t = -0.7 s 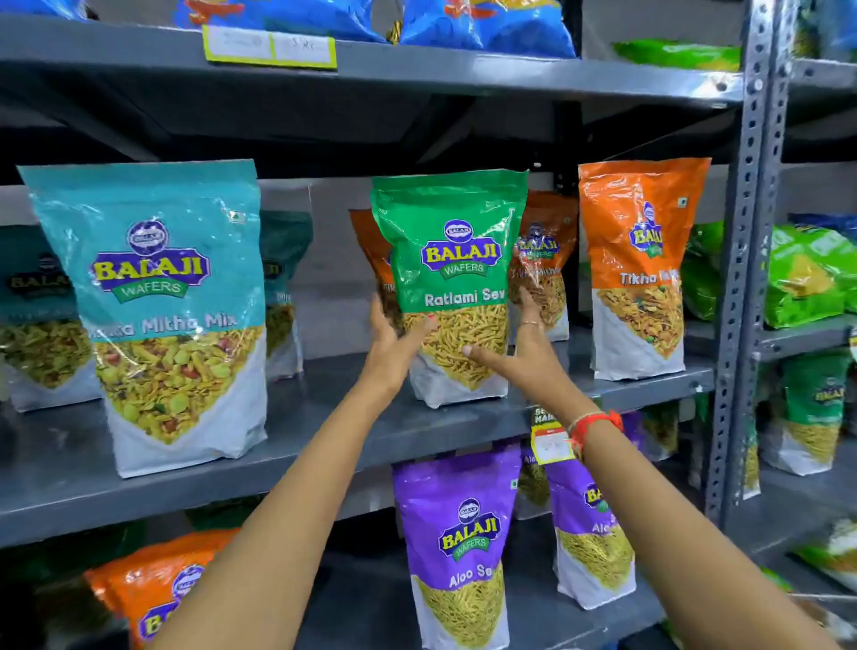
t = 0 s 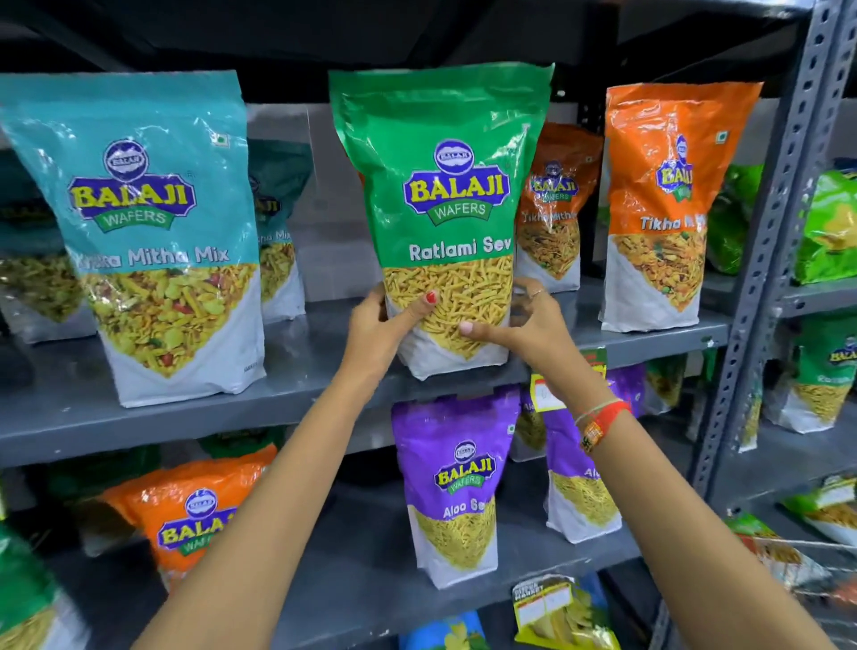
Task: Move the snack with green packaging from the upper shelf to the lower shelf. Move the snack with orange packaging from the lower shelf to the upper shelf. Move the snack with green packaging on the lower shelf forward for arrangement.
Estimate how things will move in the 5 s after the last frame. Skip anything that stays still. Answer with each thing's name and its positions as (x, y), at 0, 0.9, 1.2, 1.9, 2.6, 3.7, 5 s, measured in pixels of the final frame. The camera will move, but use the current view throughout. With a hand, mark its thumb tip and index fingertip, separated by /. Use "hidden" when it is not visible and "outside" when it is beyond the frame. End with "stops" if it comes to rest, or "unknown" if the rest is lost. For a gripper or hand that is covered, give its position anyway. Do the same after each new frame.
green Balaji Ratlami Sev pouch: (447, 221) (345, 517) (333, 531) (330, 523) stops
orange Balaji Tikha Mitha Mix pouch: (194, 523) (194, 523) (194, 523) (194, 523) (172, 549) (464, 199) (457, 323)
left hand: (429, 301)/(420, 282) (332, 594)/(321, 558) (316, 593)/(309, 560) (181, 623)/(164, 611) (177, 624)/(154, 599) (464, 306)/(417, 295) (269, 545)/(259, 532)
right hand: (455, 329)/(492, 287) (351, 612)/(406, 541) (328, 618)/(381, 560) outside/(263, 610) (185, 628)/(232, 569) (479, 306)/(522, 265) (332, 571)/(372, 546)

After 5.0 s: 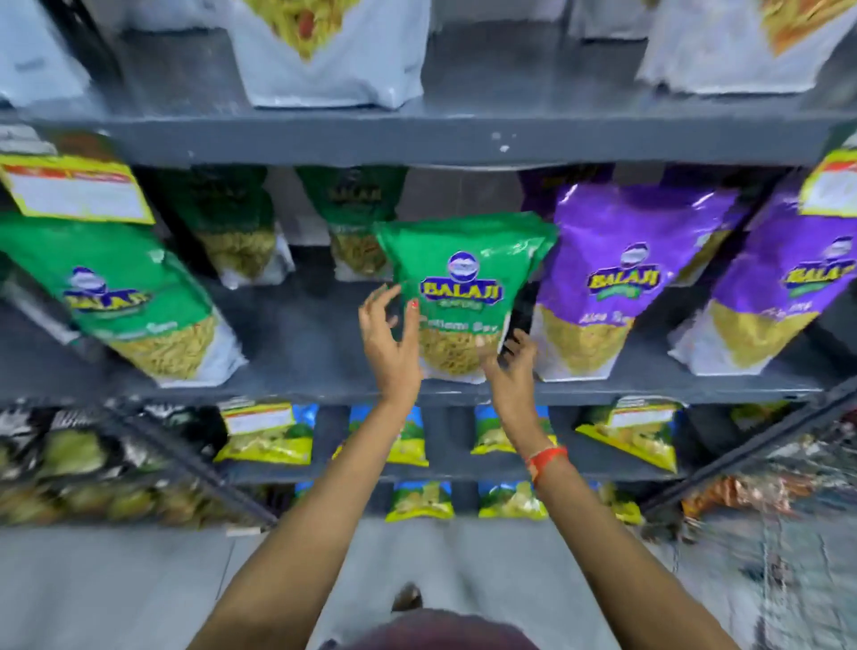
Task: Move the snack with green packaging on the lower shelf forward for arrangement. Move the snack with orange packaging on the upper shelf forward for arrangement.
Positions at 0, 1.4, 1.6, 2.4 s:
green Balaji Ratlami Sev pouch: (461, 298) (355, 288) (353, 287) (367, 288)
left hand: (415, 301)/(402, 287) (316, 311)/(329, 308) (315, 310)/(329, 307) (447, 262)/(419, 217)
right hand: (473, 338)/(508, 326) (356, 331)/(393, 318) (350, 329)/(395, 316) (611, 245)/(652, 217)

